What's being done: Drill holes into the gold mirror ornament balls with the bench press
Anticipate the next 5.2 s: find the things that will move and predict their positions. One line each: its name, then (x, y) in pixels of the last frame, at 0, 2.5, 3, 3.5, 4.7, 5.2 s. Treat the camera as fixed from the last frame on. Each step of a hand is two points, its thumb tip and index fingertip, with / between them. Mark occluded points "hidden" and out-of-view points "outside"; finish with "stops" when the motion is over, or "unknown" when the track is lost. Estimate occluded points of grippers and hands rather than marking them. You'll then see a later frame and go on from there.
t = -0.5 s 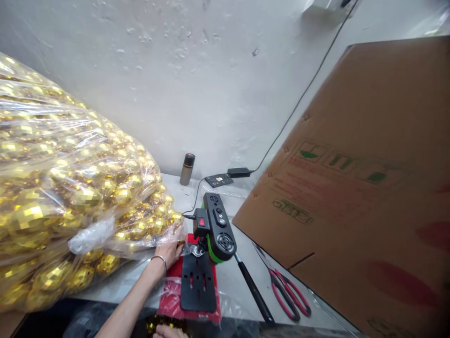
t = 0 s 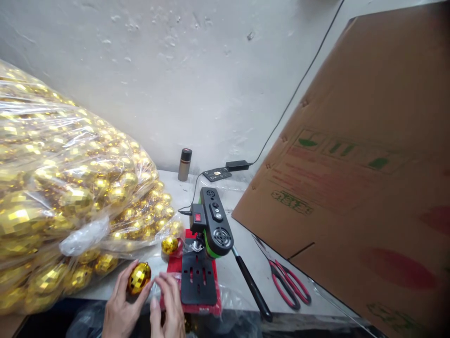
gold mirror ornament ball: (139, 278) (195, 268) (199, 273) stops
black-handled drill press lever: (251, 284) (251, 284) (251, 284) (241, 275) hidden hidden
left hand: (147, 282)/(138, 263) (198, 276)/(197, 256) (201, 283)/(201, 262) stops

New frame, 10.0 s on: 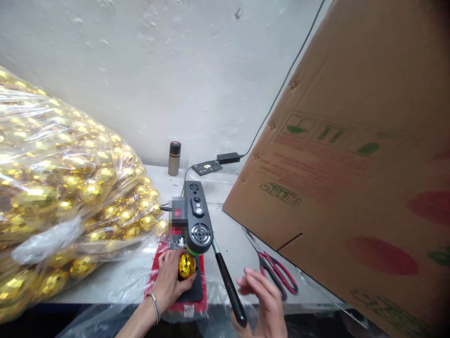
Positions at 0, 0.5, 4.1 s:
black-handled drill press lever: (229, 284) (218, 275) (221, 274)
left hand: (188, 273)/(187, 256) (189, 275)/(189, 258) (171, 229)/(169, 226)
right hand: (237, 307)/(244, 278) (219, 289)/(209, 303) (223, 280)/(207, 305)

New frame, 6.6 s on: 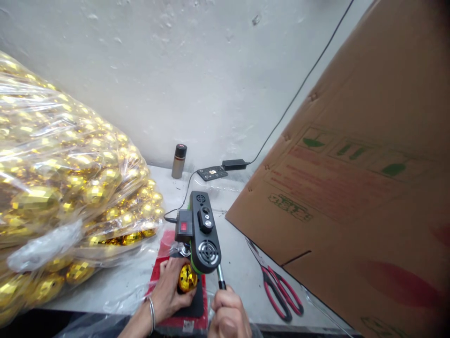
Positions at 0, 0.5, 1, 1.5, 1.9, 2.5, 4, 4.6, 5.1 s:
black-handled drill press lever: (224, 294) (223, 294) (222, 295) (214, 295) (241, 303) (228, 309) (234, 308) (223, 295) (222, 296)
left hand: (187, 289)/(190, 271) (187, 289)/(190, 271) (188, 288)/(190, 269) (189, 288)/(189, 270) (185, 294)/(187, 267) (152, 232)/(158, 229) (191, 286)/(188, 266) stops
right hand: (231, 318)/(212, 327) (231, 317)/(209, 330) (230, 318)/(209, 326) (212, 316)/(196, 319) (237, 288)/(221, 311) (232, 300)/(214, 325) (233, 299)/(218, 326) (229, 314)/(207, 324) (230, 318)/(206, 324)

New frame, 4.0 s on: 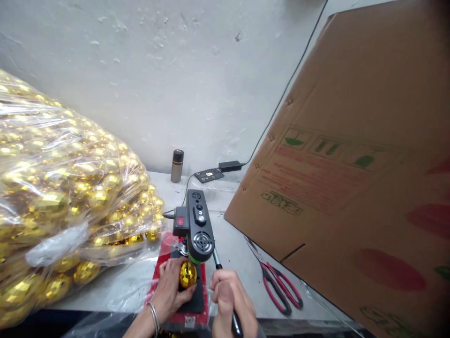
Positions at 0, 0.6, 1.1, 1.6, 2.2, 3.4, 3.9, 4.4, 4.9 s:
gold mirror ornament ball: (153, 234) (153, 234) (153, 234) (153, 234) (153, 234) (159, 249) (165, 263) (183, 270) (188, 274)
black-handled drill press lever: (225, 289) (218, 283) (218, 284) (217, 284) (223, 294) (225, 292) (230, 286) (233, 288) (232, 290)
left hand: (192, 284)/(189, 266) (191, 285)/(189, 269) (190, 285)/(189, 268) (190, 284)/(189, 268) (190, 283)/(189, 263) (164, 253)/(161, 239) (165, 259)/(165, 253) (185, 279)/(179, 259) (191, 284)/(186, 262)
right hand: (225, 282)/(211, 306) (223, 297)/(204, 309) (224, 301)/(203, 310) (218, 302)/(201, 312) (222, 289)/(207, 304) (224, 279)/(210, 306) (227, 269)/(217, 296) (225, 270)/(215, 291) (225, 273)/(215, 297)

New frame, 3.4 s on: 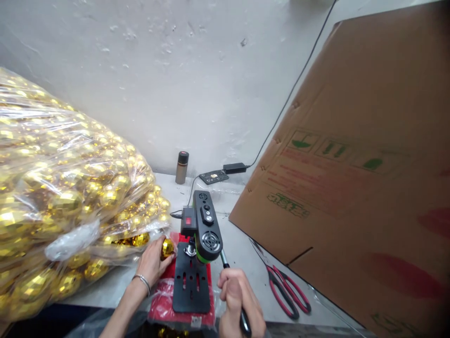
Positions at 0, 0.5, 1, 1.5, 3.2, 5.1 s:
gold mirror ornament ball: (166, 249) (174, 262) (190, 269) (195, 273) (195, 273) hidden
black-handled drill press lever: (234, 291) (240, 285) (242, 287) (241, 289) (225, 284) (231, 288)
left hand: (170, 253)/(166, 239) (171, 259)/(171, 254) (191, 280)/(184, 260) (197, 285)/(191, 263) (198, 284)/(193, 266) (150, 251)/(151, 247)
right hand: (233, 279)/(220, 305) (235, 269)/(227, 295) (234, 269)/(224, 290) (234, 272)/(225, 296) (231, 299)/(213, 312) (233, 276)/(221, 302)

